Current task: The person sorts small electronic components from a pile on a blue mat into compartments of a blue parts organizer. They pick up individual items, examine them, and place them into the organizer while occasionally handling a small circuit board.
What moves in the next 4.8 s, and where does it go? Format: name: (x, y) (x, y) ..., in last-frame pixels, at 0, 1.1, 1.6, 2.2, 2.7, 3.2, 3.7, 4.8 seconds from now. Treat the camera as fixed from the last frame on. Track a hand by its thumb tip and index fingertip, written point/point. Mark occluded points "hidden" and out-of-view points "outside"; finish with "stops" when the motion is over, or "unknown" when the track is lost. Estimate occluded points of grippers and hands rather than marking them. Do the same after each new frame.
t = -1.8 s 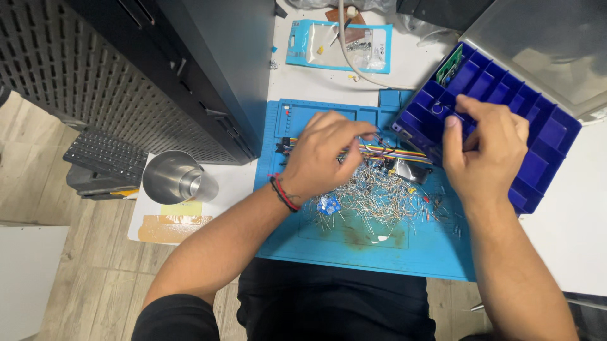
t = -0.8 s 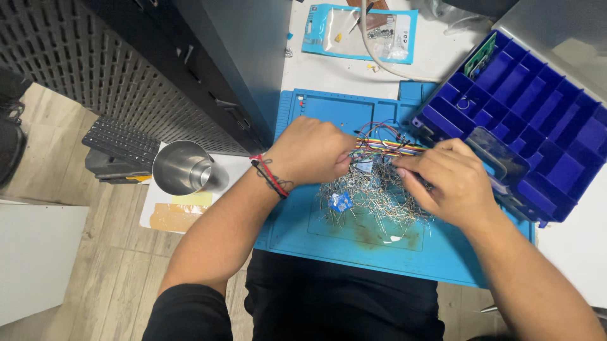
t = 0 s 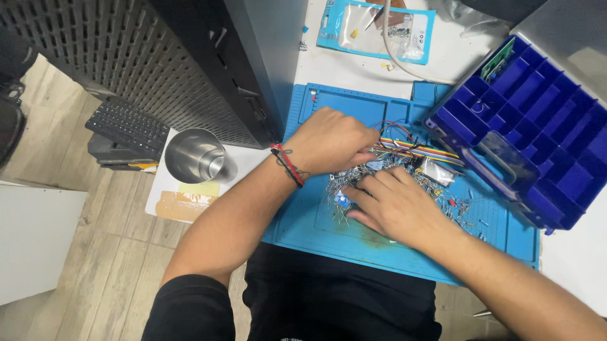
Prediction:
small glossy blue block component: (342, 199) hidden hidden (429, 153) (427, 159) (489, 131) (509, 123) (506, 119)
left hand: (368, 153)/(359, 149) (380, 152)/(369, 145) (382, 158)/(386, 140) (420, 172)/(429, 140) (416, 159)/(421, 155) (413, 146)/(412, 130) (416, 145)/(416, 130) (372, 160)/(368, 169)
right hand: (346, 214)/(348, 190) (354, 195)/(359, 193) (364, 202)/(362, 204) (428, 158)/(435, 146) (419, 162)/(425, 152) (495, 130)/(509, 129) (518, 122)/(518, 116) (522, 114)/(514, 109)

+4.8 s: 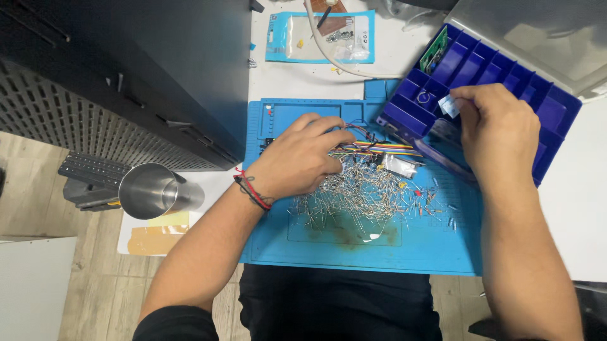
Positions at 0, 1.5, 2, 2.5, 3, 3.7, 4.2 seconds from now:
small blue block component: hidden (342, 169) (360, 160) (368, 163) (445, 100) (442, 112) (441, 114)
left hand: (326, 167)/(324, 175) (340, 167)/(336, 161) (357, 167)/(359, 151) (362, 163)/(367, 158) (367, 182)/(364, 153) (365, 184)/(359, 155) (360, 170)/(353, 150)
right hand: (462, 99)/(454, 95) (349, 173)/(353, 172) (368, 159)/(368, 159) (368, 163)/(370, 159) (454, 107)/(461, 98) (461, 109)/(452, 98) (468, 118)/(462, 92)

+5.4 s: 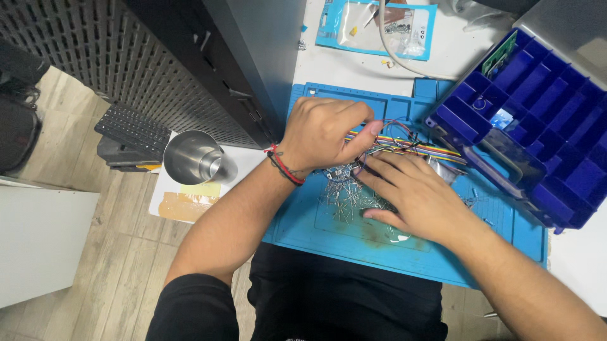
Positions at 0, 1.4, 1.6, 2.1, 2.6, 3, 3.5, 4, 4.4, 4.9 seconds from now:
tiny dark component with wire leads: hidden hidden hidden hidden (399, 167) (399, 153) (406, 157) (407, 163) stops
left hand: (378, 126)/(366, 123) (370, 267)/(359, 215) (365, 251)/(369, 215) (389, 205)/(401, 190) (398, 171)/(394, 171) (394, 149)/(394, 148) (401, 159)/(408, 145) (403, 165)/(406, 160) stops
right hand: (363, 213)/(361, 176) (377, 274)/(391, 228) (372, 266)/(382, 218) (400, 245)/(422, 194) (405, 203)/(421, 172) (393, 168)/(401, 155) (408, 161)/(409, 159) (405, 166)/(409, 162) (410, 164)/(413, 161) (416, 165)/(417, 165)

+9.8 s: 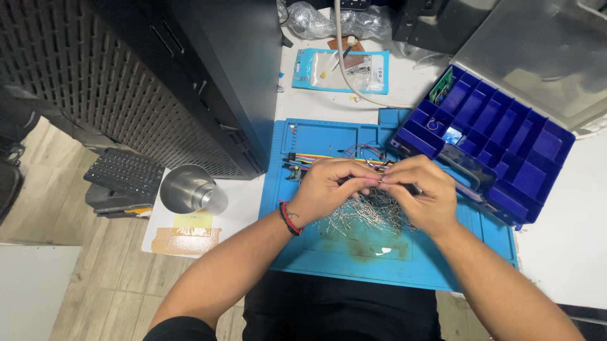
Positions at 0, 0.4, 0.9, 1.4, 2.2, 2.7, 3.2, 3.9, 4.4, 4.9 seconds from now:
tiny dark component with wire leads: (380, 181) (381, 179) (378, 175) (371, 169) (371, 176) (377, 177) (376, 176) (378, 183) stops
left hand: (373, 181)/(378, 177) (376, 180)/(381, 175) (370, 175)/(374, 176) (369, 172)/(368, 167) (372, 178)/(372, 175) (373, 180)/(377, 176) (373, 180)/(373, 177) (378, 185)/(380, 179) (378, 189)/(380, 184) (379, 190)/(378, 186)
right hand: (379, 180)/(382, 181) (382, 179)/(385, 181) (379, 174)/(384, 168) (484, 274)/(505, 284) (375, 175)/(374, 170) (380, 176)/(380, 172) unknown

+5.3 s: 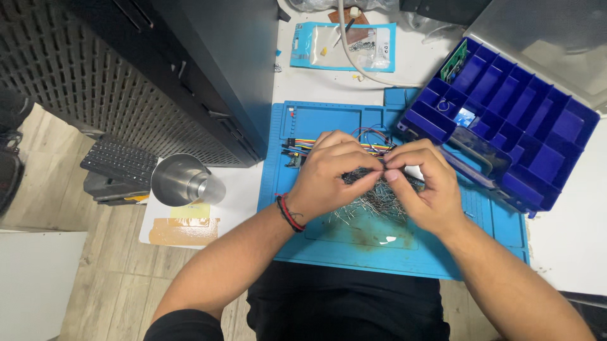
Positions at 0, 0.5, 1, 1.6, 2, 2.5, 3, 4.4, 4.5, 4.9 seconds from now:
tiny dark component with wire leads: (384, 170) (384, 170) (381, 169) (381, 168) (383, 167) (382, 167) (381, 168) (380, 163) (381, 164) (377, 157)
left hand: (379, 171)/(380, 168) (378, 169)/(379, 168) (378, 170)/(380, 167) (377, 169)/(378, 168) (377, 168)/(380, 166) (378, 169)/(381, 168) (377, 170)/(379, 167) (375, 166)/(378, 161) (376, 168)/(377, 161) (370, 160)/(378, 156)
right hand: (386, 171)/(389, 165) (390, 167)/(389, 166) (384, 169)/(387, 165) (384, 166)/(387, 165) (384, 166)/(389, 163) (384, 166)/(387, 165) (382, 167)/(386, 165) (377, 175)/(391, 139) (372, 177)/(387, 139) (389, 171)/(426, 127)

